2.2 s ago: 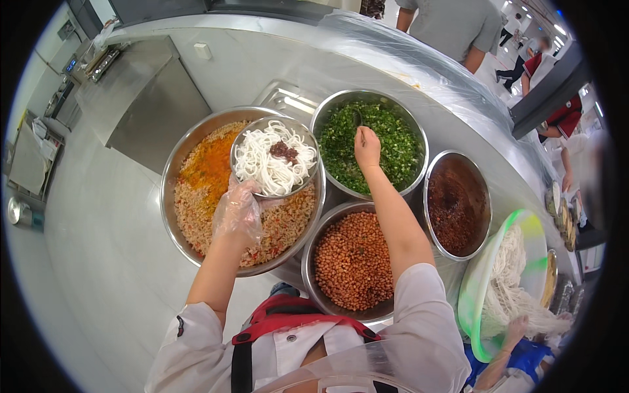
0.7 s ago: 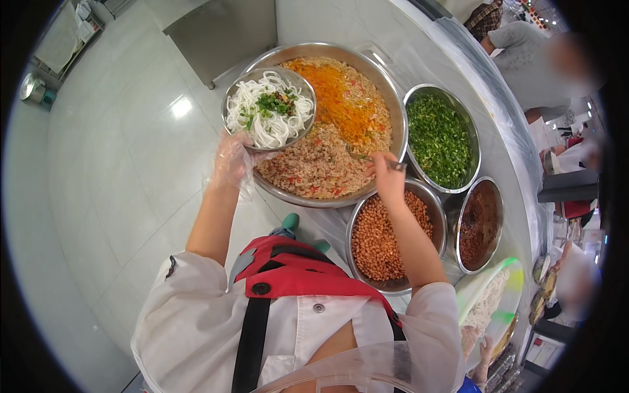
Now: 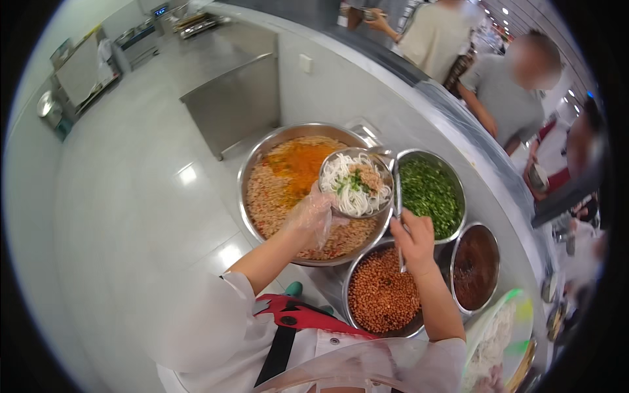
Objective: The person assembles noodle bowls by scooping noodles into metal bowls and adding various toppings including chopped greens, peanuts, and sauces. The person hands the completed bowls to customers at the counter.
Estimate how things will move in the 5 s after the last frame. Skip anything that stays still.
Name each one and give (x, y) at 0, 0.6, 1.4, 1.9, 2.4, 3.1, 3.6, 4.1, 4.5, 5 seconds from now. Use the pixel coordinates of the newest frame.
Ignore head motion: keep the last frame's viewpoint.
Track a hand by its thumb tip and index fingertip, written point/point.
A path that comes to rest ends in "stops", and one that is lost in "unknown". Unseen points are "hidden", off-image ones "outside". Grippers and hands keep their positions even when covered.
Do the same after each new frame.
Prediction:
metal ladle: (397, 196) (482, 273) (466, 249) (463, 263) (477, 275) (392, 295) (442, 293) (440, 271) (456, 211) (407, 204)
metal bowl of white noodles: (356, 183) (459, 116) (483, 97) hidden hidden hidden hidden hidden hidden hidden
metal bowl of white noodles: hidden hidden hidden (517, 187) (497, 196) (391, 214) (391, 229) (407, 242) (387, 216) (354, 206)
left hand: (333, 202)/(330, 185) (454, 107)/(456, 111) (482, 129)/(469, 128) (510, 172)/(490, 165) (489, 190)/(488, 191) (362, 227)/(359, 202) (361, 240)/(364, 212) (379, 250)/(385, 227) (359, 231)/(360, 205) (328, 226)/(323, 202)
right hand: (400, 232)/(398, 221) (489, 288)/(485, 285) (462, 250)/(463, 250) (468, 267)/(464, 265) (486, 285)/(481, 283) (390, 304)/(391, 301) (453, 302)/(448, 299) (429, 296)/(432, 286) (457, 227)/(456, 222) (409, 202)/(407, 204)

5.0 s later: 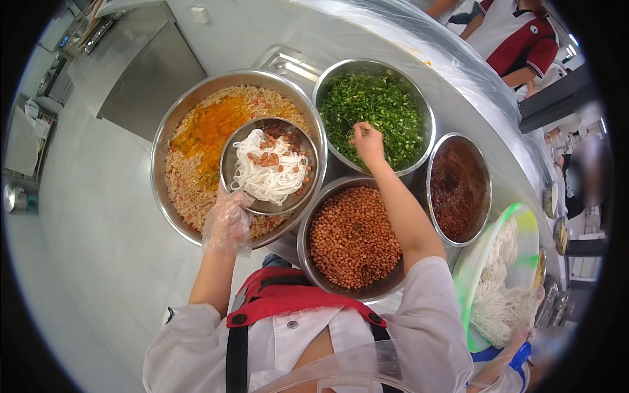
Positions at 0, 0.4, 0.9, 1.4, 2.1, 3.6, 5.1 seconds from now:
metal ladle: (353, 129) (389, 124) (262, 130) (202, 165) (202, 150) (458, 204) (455, 207)
metal bowl of white noodles: (269, 166) (279, 158) (220, 181) (137, 232) (190, 175) outside hidden
left hand: (246, 202)/(237, 171) (255, 194)/(249, 166) (213, 216)/(200, 189) (148, 263)/(135, 246) (186, 210)/(175, 181) outside (511, 75)/(491, 64)
right hand: (354, 127)/(353, 129) (407, 124)/(398, 122) (297, 158)/(284, 154) (209, 169)/(209, 167) (227, 170)/(223, 157) (471, 219)/(464, 214) (468, 213)/(462, 211)

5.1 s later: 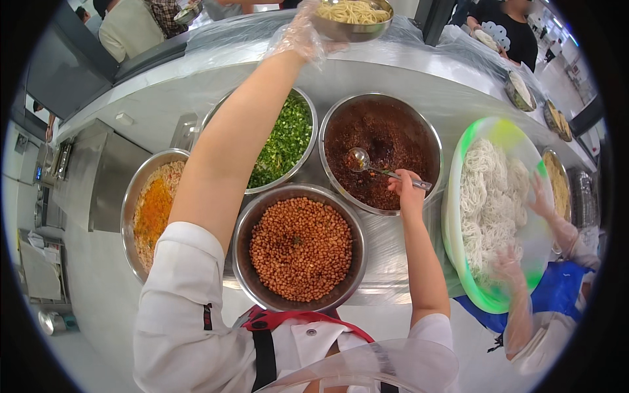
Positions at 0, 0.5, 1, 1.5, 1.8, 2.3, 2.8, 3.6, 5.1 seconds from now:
metal ladle: (385, 172) (374, 186) (296, 258) (316, 244) (261, 237) (228, 152) (246, 153) (178, 222) (138, 243)
metal bowl of yellow noodles: (352, 17) (265, 101) (194, 202) (190, 223) (222, 219) (207, 213) (175, 223) (173, 219) (146, 234)
left hand: (325, 2)/(321, 9) (278, 66)/(283, 58) (177, 235)/(178, 220) (178, 254)/(177, 235) (207, 251)/(204, 220) (195, 244)/(191, 216) (169, 256)/(162, 235) (170, 245)/(166, 226) (144, 262)/(140, 243)
right hand: (404, 170)/(397, 171) (404, 187)/(394, 188) (301, 269)/(300, 264) (336, 242)/(331, 243) (283, 272)/(281, 264) (252, 170)/(249, 167) (241, 152)/(244, 151) (201, 244)/(189, 244) (161, 258)/(145, 255)

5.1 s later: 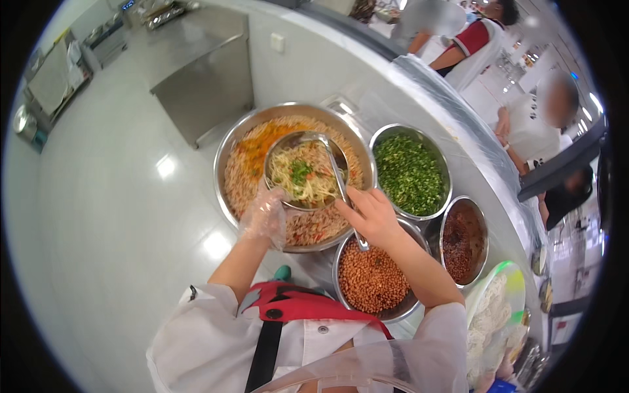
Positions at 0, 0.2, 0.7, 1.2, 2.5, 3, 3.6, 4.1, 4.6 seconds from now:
metal ladle: (339, 182) (429, 179) (429, 282) (433, 284) (454, 249) (459, 257) (419, 275) (380, 277) (444, 260)
metal bowl of yellow noodles: (307, 171) (359, 159) (471, 103) (489, 97) hidden hidden hidden hidden hidden
metal bowl of white noodles: hidden hidden hidden hidden hidden (503, 153) (430, 182) (366, 199) (372, 213)
left hand: (285, 193)/(277, 168) (337, 178)/(334, 155) (465, 100)/(463, 97) (484, 95)/(480, 92) (508, 164)/(491, 160) (501, 147)/(497, 146) (419, 187)/(420, 174) (342, 217)/(340, 199) (347, 233)/(346, 205)
right hand: (356, 213)/(346, 200) (425, 215)/(428, 205) (438, 291)/(431, 289) (440, 296)/(435, 293) (461, 252)/(456, 251) (466, 263)/(461, 262) (432, 280)/(426, 279) (387, 283)/(384, 282) (456, 275)/(450, 271)

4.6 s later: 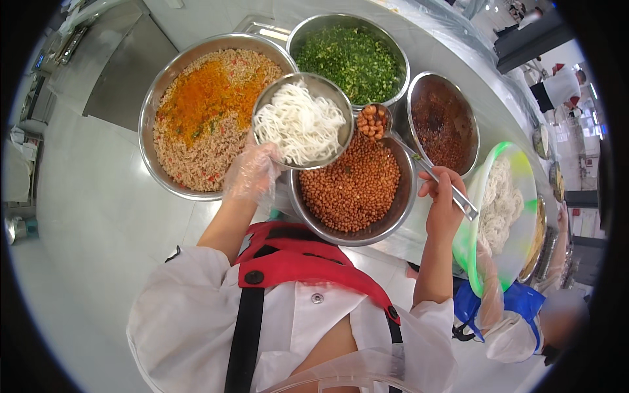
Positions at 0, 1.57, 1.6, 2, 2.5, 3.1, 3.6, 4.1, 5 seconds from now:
metal ladle: (415, 157) (367, 60) (365, 57) (275, 81) (232, 129) (234, 89) (255, 97) (413, 153) (448, 130)
metal bowl of white noodles: (303, 121) (254, 93) (252, 94) (213, 120) (127, 179) (144, 162) (198, 105) outside outside
left hand: (278, 155)/(272, 122) (235, 132)/(241, 134) (236, 132)/(243, 135) (222, 152)/(210, 131) (151, 208)/(139, 190) (167, 190)/(154, 174) (210, 135)/(204, 111) outside (348, 14)/(353, 23)
right hand: (436, 176)/(427, 171) (380, 57)/(373, 58) (383, 57)/(375, 59) (302, 112)/(289, 107) (241, 132)/(238, 127) (248, 69)/(246, 77) (289, 134)/(266, 120) (434, 165)/(425, 162) (451, 134)/(448, 131)

